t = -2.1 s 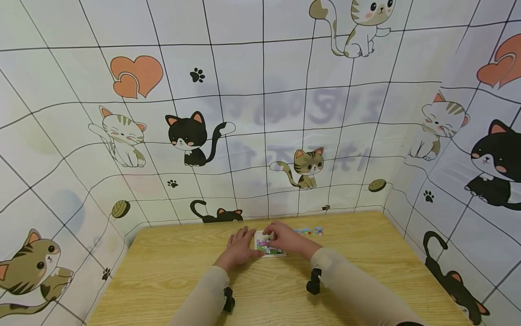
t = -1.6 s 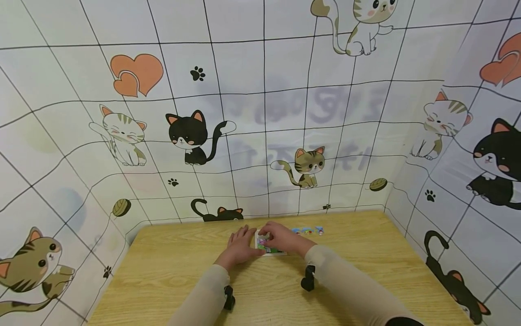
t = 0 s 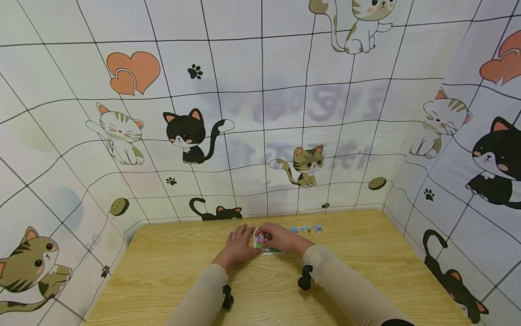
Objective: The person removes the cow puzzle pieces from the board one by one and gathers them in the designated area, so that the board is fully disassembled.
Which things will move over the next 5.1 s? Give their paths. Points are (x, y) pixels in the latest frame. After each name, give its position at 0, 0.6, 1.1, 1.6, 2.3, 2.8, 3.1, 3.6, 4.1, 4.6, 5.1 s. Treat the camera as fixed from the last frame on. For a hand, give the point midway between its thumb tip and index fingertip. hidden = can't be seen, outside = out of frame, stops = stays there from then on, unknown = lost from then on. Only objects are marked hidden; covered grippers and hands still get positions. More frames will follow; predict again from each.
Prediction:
pink cow-face puzzle piece: (260, 239) (262, 239) (268, 238) (275, 238) (288, 238) (294, 238) (296, 239) stops
right hand: (262, 241) (264, 242) (269, 240) (276, 239) (289, 239) (296, 239) stops

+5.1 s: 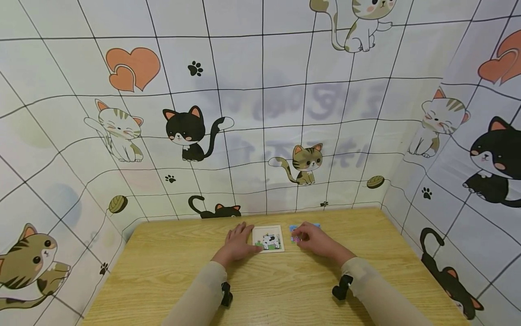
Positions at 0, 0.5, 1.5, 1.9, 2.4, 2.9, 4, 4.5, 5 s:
right hand: (298, 239) (292, 238) (268, 237) (268, 239) (268, 240) (269, 239) (269, 237) (271, 236) (278, 235)

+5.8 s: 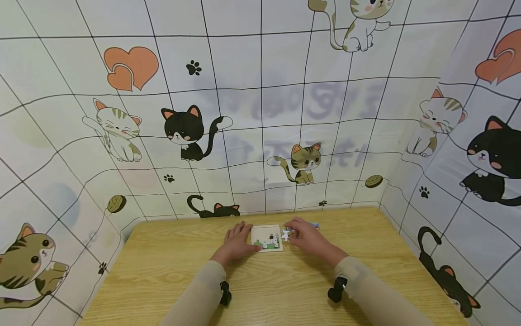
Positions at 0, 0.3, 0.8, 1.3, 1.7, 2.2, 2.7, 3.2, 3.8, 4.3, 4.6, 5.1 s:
white cow-body puzzle piece: (286, 234) (291, 234) (299, 236) (304, 238) (306, 239) (307, 239) (306, 238) (306, 238) (306, 237) (305, 239) hidden hidden
right hand: (289, 233) (295, 233) (303, 234) (308, 235) (309, 236) (309, 236) (310, 236) (310, 236) (310, 235) (304, 233) (295, 234) (278, 236)

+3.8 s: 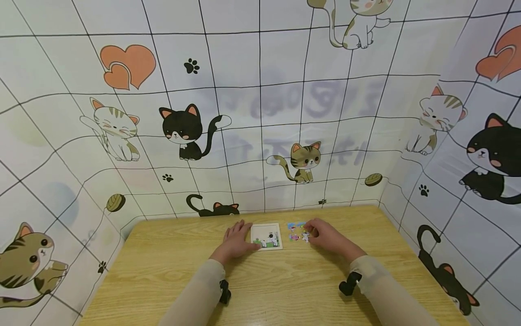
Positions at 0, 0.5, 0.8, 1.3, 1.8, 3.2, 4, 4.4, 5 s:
right hand: (310, 234) (304, 232) (295, 233) (277, 235) (273, 238) (273, 239) (275, 238) (276, 237) (282, 236)

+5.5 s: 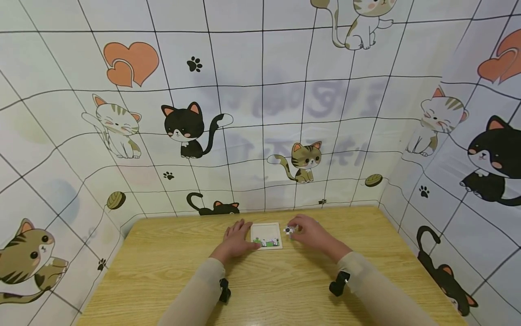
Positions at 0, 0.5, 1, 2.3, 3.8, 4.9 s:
black-spotted puzzle piece: (288, 231) (300, 230) (307, 231) (316, 236) stops
right hand: (292, 232) (303, 230) (310, 232) (319, 236) (316, 234) (265, 240)

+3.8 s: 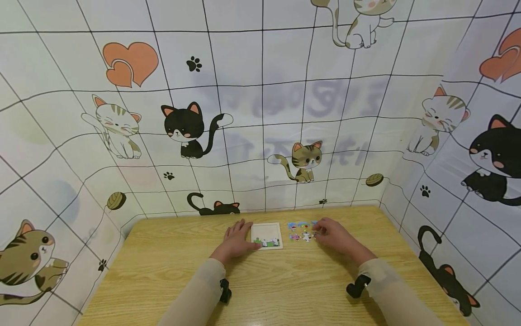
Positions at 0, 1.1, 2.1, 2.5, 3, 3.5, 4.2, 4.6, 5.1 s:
green grass corner puzzle piece: (258, 241) (258, 241) (258, 244) (258, 244) (258, 242) (258, 243) (262, 243) (271, 243) (283, 243)
right hand: (316, 234) (265, 240) (261, 244) (261, 245) (261, 244) (261, 243) (264, 244) (273, 242) (287, 242)

